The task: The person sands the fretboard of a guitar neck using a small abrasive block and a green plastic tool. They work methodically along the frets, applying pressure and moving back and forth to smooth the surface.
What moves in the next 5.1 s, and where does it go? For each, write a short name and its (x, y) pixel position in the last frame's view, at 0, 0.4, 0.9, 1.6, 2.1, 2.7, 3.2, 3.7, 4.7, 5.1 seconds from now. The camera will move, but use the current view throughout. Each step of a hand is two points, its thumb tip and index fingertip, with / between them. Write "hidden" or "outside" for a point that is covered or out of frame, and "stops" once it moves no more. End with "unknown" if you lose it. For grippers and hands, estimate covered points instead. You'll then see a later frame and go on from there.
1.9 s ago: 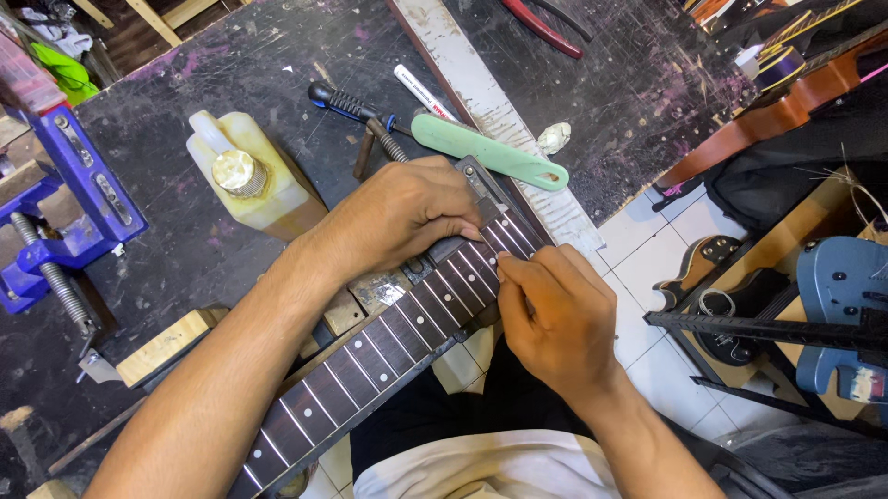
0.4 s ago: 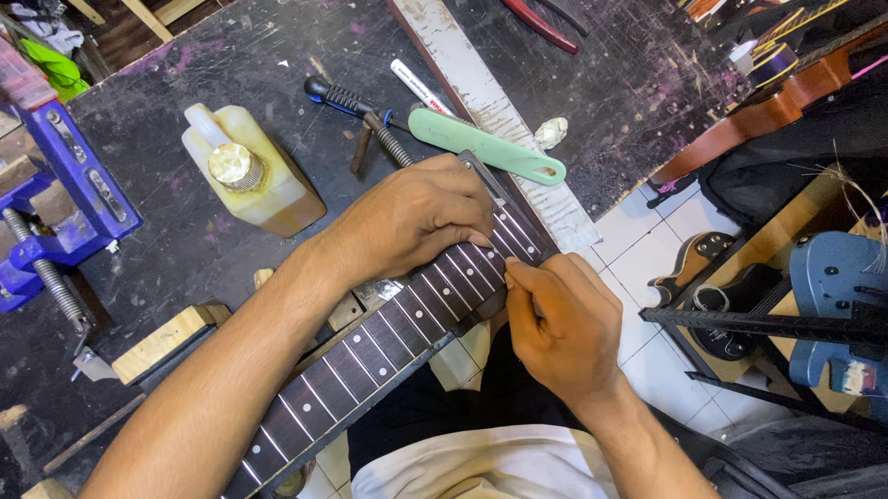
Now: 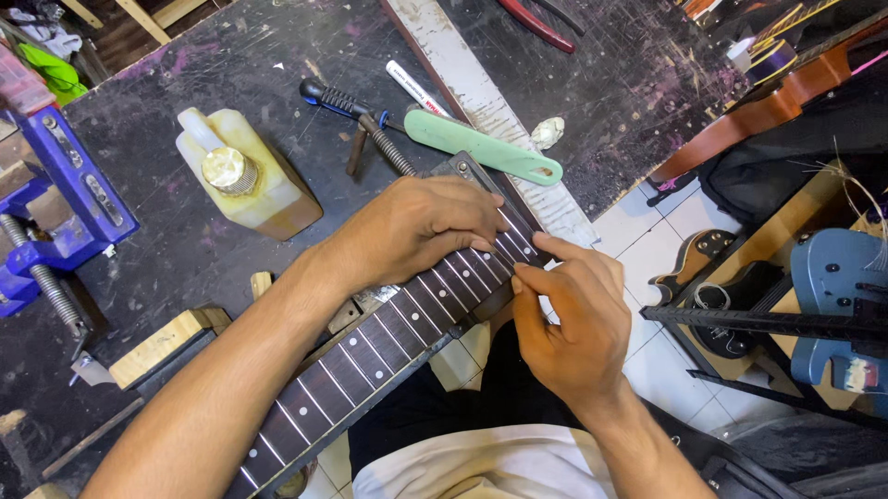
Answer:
left hand: (500, 246)/(500, 249) (499, 246)/(500, 249) (501, 250)/(504, 252) (497, 249)/(499, 249) (502, 252)/(508, 253) (500, 252)/(504, 253) (502, 253)/(507, 255) (501, 255)/(501, 255) (487, 235)/(494, 235) (478, 235)/(474, 240)
right hand: (527, 270)/(515, 273) (524, 274)/(512, 275) (521, 276)/(509, 277) (523, 272)/(512, 270) (524, 279)/(515, 279) (527, 283)/(515, 282) (528, 282)/(517, 284) (524, 280)/(512, 282) (523, 263)/(517, 265) (509, 269)/(503, 268)

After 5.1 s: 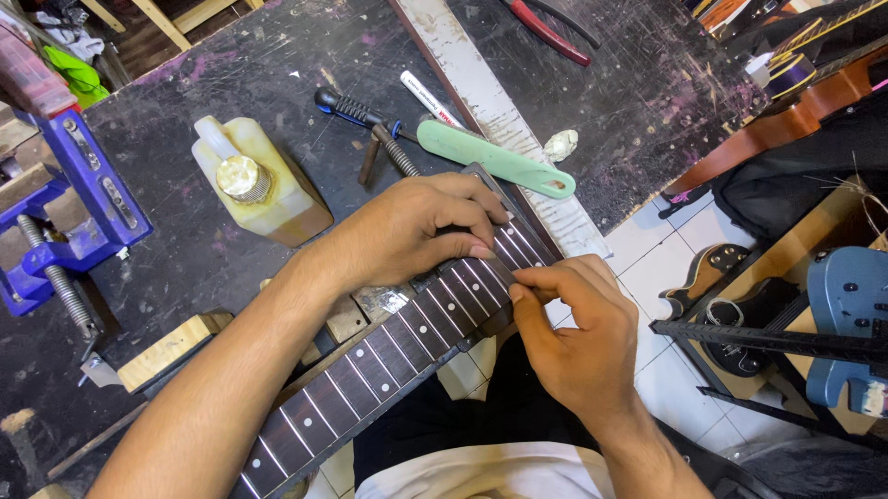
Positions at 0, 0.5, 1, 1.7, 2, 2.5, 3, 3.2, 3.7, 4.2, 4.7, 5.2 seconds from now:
right hand: (521, 283)/(515, 282) (520, 278)/(515, 277) (517, 277)/(507, 277) (514, 277)/(501, 277) (515, 272)/(502, 274) (517, 276)/(504, 274) (514, 278)/(503, 276) (510, 280)/(497, 281) (517, 271)/(506, 274) (521, 272)/(509, 273) (521, 286)/(513, 286) (529, 285)/(523, 282)

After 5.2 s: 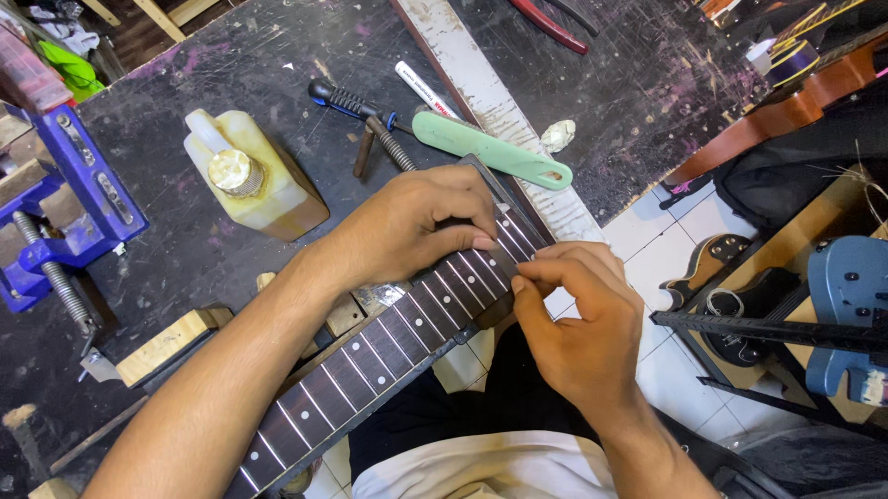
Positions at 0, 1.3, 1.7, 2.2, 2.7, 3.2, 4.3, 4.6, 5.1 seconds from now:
small folded sandpaper strip: (505, 262) (505, 274) (505, 276) (514, 267) (509, 269) (537, 259) (518, 251) stops
left hand: (503, 244)/(498, 241) (505, 260)/(503, 258) (503, 262)/(497, 264) (512, 250)/(510, 252) (505, 254)/(504, 255) (474, 173)/(490, 175) (476, 236)/(508, 237) (464, 247)/(509, 245) (482, 251)/(510, 241)
right hand: (525, 277)/(519, 274) (524, 284)/(520, 288) (521, 288)/(517, 292) (530, 278)/(530, 281) (523, 280)/(521, 288) (551, 267)/(545, 266) (538, 270)/(532, 274) (532, 271)/(526, 276) (540, 264)/(531, 269)

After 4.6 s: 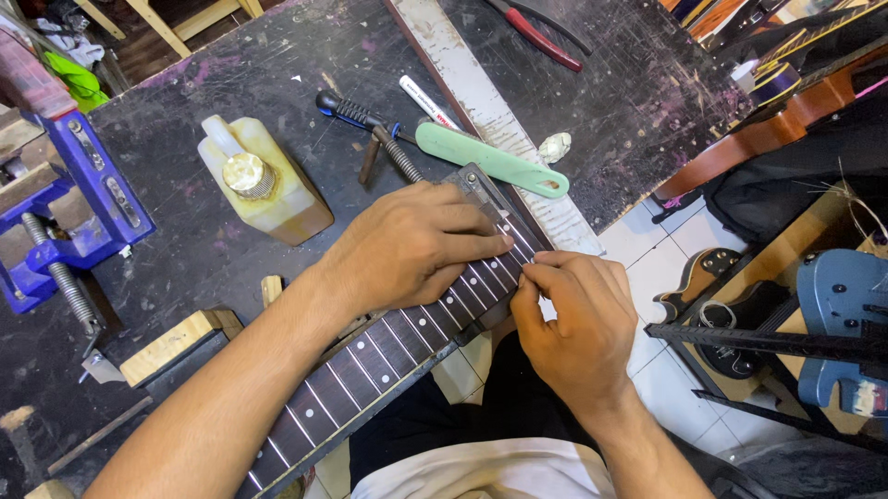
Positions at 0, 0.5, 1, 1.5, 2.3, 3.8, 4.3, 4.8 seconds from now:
small folded sandpaper strip: (519, 259) (521, 253) (505, 240) (502, 240) (504, 242) (477, 262) (483, 254) (476, 252)
left hand: (466, 247)/(508, 246) (483, 252)/(509, 243) (455, 233)/(496, 225) (453, 231)/(491, 227) (451, 228)/(493, 226) (471, 254)/(469, 251) (476, 244)/(474, 242) (473, 252)/(472, 247)
right hand: (531, 272)/(525, 276) (539, 265)/(530, 269) (524, 258)/(516, 263) (528, 254)/(513, 267) (531, 257)/(515, 266) (498, 278)/(487, 276) (502, 268)/(499, 271) (491, 263)/(485, 259)

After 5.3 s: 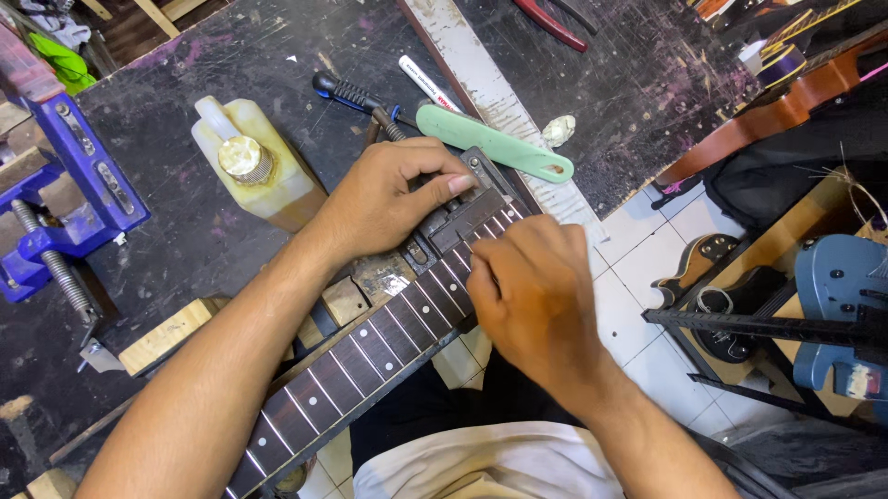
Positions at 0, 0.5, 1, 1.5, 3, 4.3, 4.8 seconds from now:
small folded sandpaper strip: (468, 245) (478, 230) (465, 234) (472, 230) (492, 247) (493, 264) (500, 269)
left hand: (472, 176)/(478, 187) (490, 192)/(490, 201) (489, 183)/(500, 196) (491, 185)/(498, 197) (493, 181)/(500, 194) (498, 185)/(502, 198) (519, 210)/(532, 226)
right hand: (482, 251)/(475, 254) (490, 238)/(487, 239) (476, 244)/(473, 246) (481, 239)/(478, 241) (498, 250)/(499, 251) (503, 275)/(497, 272) (508, 273)/(507, 273)

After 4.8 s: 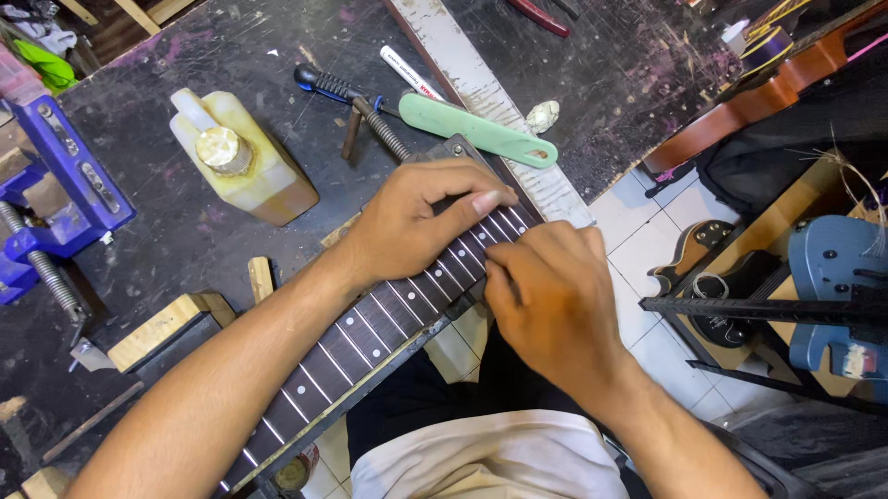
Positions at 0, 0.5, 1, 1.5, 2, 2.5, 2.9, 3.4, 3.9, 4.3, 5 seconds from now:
small folded sandpaper strip: (484, 254) (491, 251) (483, 262) (494, 253) (477, 250) (467, 243) (456, 231) (459, 215) (461, 242) (472, 252) (491, 252)
left hand: (498, 192)/(513, 208) (436, 144)/(510, 172) (446, 147)/(515, 177) (449, 147)/(514, 178) (444, 141)/(512, 174) (436, 138)/(510, 171) (432, 136)/(509, 169) (433, 137)/(506, 176) (438, 137)/(504, 174) (439, 140)/(505, 173) (442, 145)/(503, 176)
right hand: (492, 257)/(491, 258) (496, 254)/(498, 254) (487, 269)/(489, 271) (501, 257)/(501, 257) (486, 251)/(485, 254) (479, 247)/(474, 254) (466, 238)/(464, 242) (472, 219)/(473, 231) (475, 247)/(469, 254) (481, 259)/(479, 263) (500, 264)/(496, 253)

